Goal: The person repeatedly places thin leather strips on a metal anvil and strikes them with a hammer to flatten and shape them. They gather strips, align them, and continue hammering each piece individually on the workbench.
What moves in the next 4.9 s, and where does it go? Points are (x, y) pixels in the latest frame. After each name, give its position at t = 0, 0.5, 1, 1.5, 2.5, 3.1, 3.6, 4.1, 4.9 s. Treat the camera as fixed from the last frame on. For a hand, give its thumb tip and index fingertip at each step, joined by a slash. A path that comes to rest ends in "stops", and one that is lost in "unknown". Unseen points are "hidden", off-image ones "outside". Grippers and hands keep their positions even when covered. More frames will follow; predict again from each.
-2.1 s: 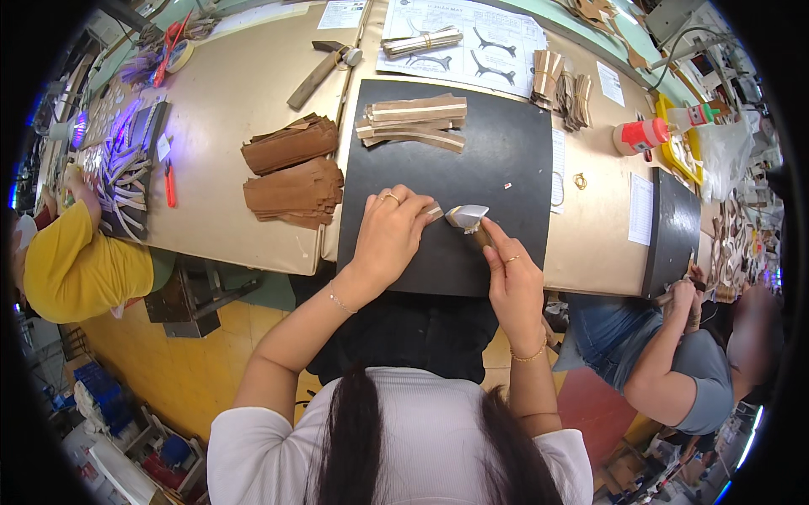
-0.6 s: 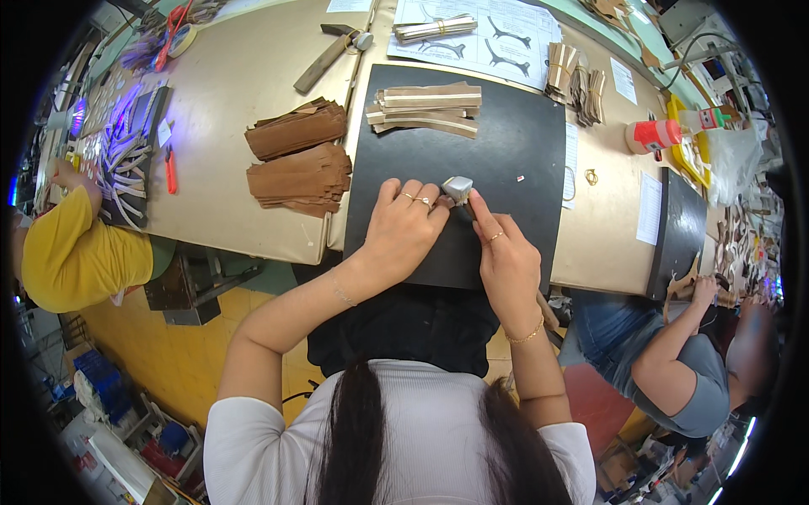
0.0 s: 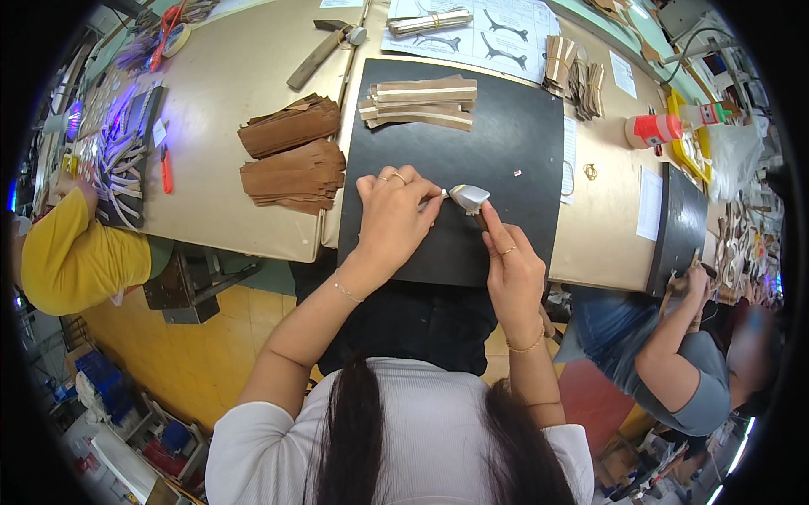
silver-headed hammer with wooden handle: (471, 201) (462, 197) (460, 195) (467, 191) (469, 188) (460, 187) (466, 182) (472, 178) (460, 182)
right hand: (484, 235)/(483, 199) (477, 232)/(474, 195) (475, 230)/(472, 194) (484, 226)/(481, 188) (482, 227)/(482, 188) (480, 228)/(474, 186) (481, 219)/(477, 180) (485, 221)/(483, 179) (481, 224)/(470, 184)

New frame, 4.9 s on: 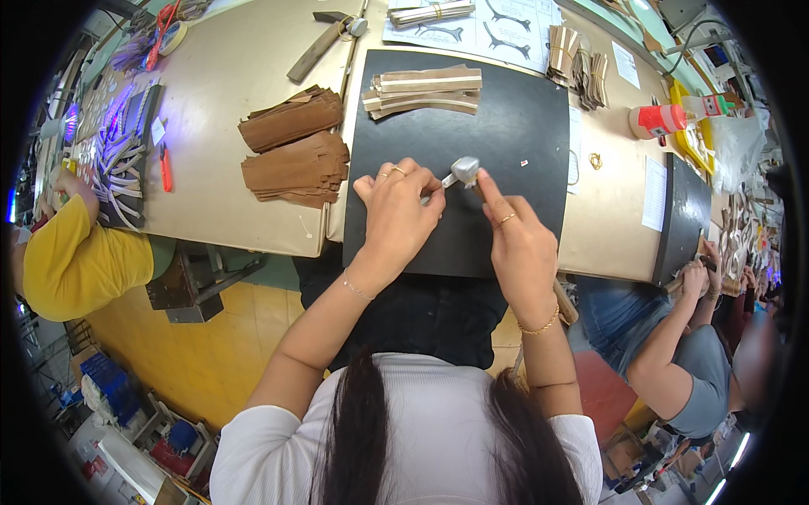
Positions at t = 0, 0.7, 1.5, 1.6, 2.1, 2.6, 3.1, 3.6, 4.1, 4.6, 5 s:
thin tan and cream leather strip: (442, 184) (424, 202) (440, 186) (436, 190) (433, 187) (437, 183) (426, 195) (435, 185) stops

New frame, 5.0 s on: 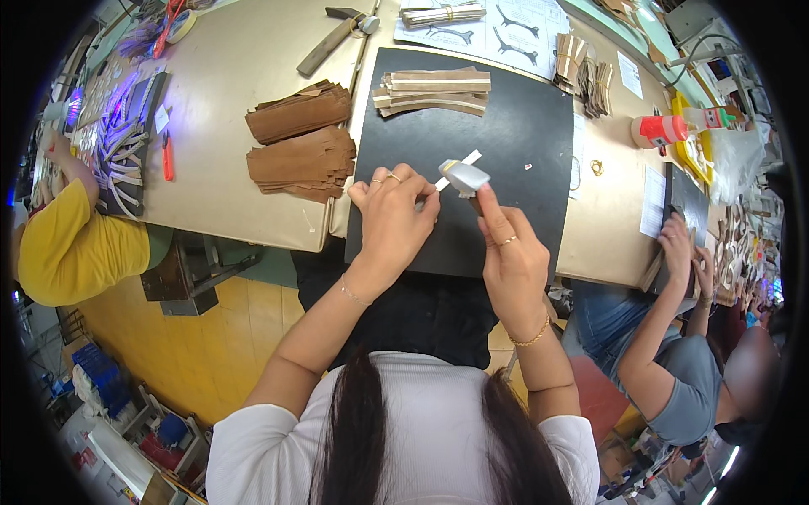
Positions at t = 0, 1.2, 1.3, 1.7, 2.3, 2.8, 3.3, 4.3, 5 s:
silver-headed hammer with wooden handle: (466, 181) (455, 180) (469, 177) (452, 182) (450, 186) (447, 188) (443, 192) (440, 190) (435, 197)
thin tan and cream leather strip: (439, 186) (435, 187) (440, 182) (435, 186) (436, 186) (427, 195) (428, 193) (426, 196) (423, 197)
left hand: (433, 197)/(427, 196) (430, 197)/(423, 200) (433, 193)/(426, 196) (432, 193)/(426, 193) (430, 196)/(422, 199) (424, 200)/(418, 197) (425, 202)/(417, 202) (420, 205)/(412, 206) (415, 210)/(408, 208)
right hand: (477, 222)/(470, 180) (476, 221)/(468, 179) (475, 217)/(472, 176) (473, 219)/(464, 180) (475, 225)/(464, 182) (470, 227)/(457, 187) (467, 229)/(458, 186) (465, 228)/(452, 186) (460, 233)/(447, 196)

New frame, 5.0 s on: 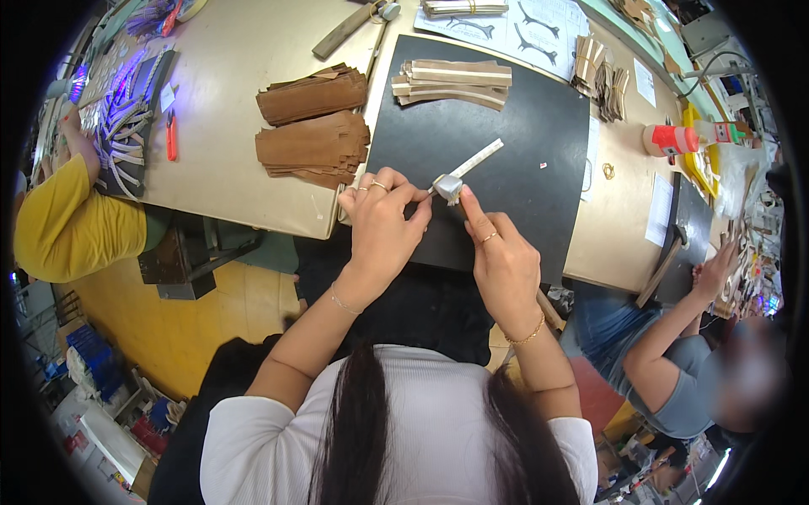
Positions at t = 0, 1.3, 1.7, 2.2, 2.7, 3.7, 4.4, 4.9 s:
silver-headed hammer with wooden handle: (449, 189) (458, 197) (428, 197) (498, 144) (527, 155) (546, 190) (537, 192) (522, 189)
thin tan and cream leather strip: (435, 189) (433, 194) (446, 178) (456, 169) (472, 149) (546, 116) stops
left hand: (426, 202)/(419, 200) (423, 211)/(419, 211) (419, 210)/(411, 207) (449, 189)/(448, 163) (457, 158)/(457, 152) (467, 80)/(462, 77) (455, 74)/(446, 73) (471, 177)/(478, 163)
right hand: (472, 228)/(461, 190) (472, 234)/(462, 192) (464, 236)/(443, 192) (527, 184)/(519, 142) (535, 191)/(542, 157) (545, 223)/(554, 194) (537, 226)/(548, 195) (529, 222)/(536, 188)

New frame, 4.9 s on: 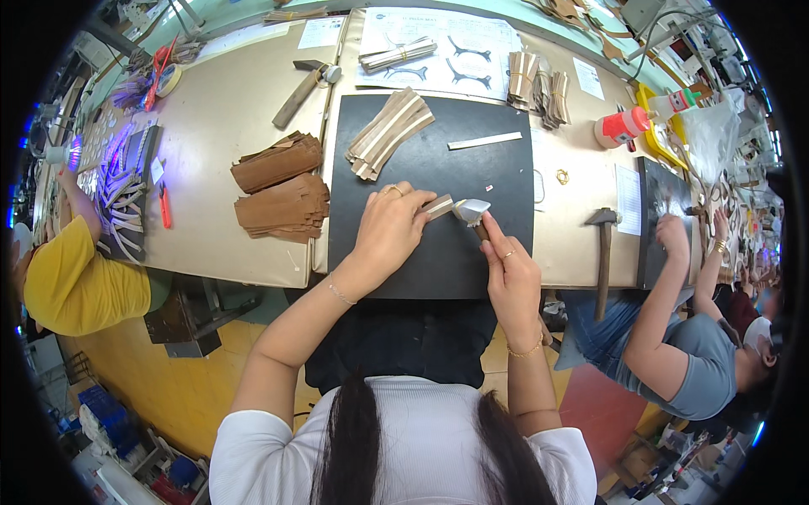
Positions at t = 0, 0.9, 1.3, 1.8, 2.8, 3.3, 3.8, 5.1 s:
silver-headed hammer with wooden handle: (473, 215) (466, 193) (458, 192) (474, 205) (458, 207) (457, 204) (469, 192) (447, 208)
thin tan and cream leather strip: (434, 208) (442, 206) (443, 206) (443, 209) (438, 208) (440, 206) (441, 205) (418, 224)
left hand: (427, 213)/(431, 199) (428, 215)/(441, 202) (431, 220)/(440, 204) (438, 215)/(435, 211) (435, 213)/(433, 209) (436, 213)/(434, 210) (437, 212)/(434, 210) (426, 224)/(420, 220)
right hand: (486, 243)/(485, 210) (481, 227)/(476, 190) (478, 227)/(470, 192) (487, 239)/(484, 202) (474, 240)/(470, 203) (471, 237)/(467, 201) (477, 230)/(477, 192) (463, 242)/(457, 208)

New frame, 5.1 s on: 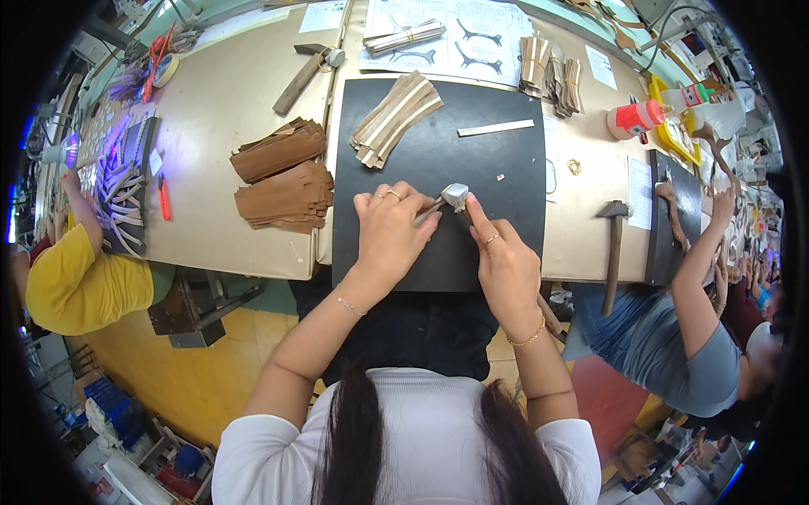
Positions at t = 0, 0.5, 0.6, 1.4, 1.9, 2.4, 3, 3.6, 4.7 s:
thin tan and cream leather strip: (426, 213) (431, 206) (439, 202) (436, 204) (432, 203) (437, 199) (421, 215) hidden (432, 195)

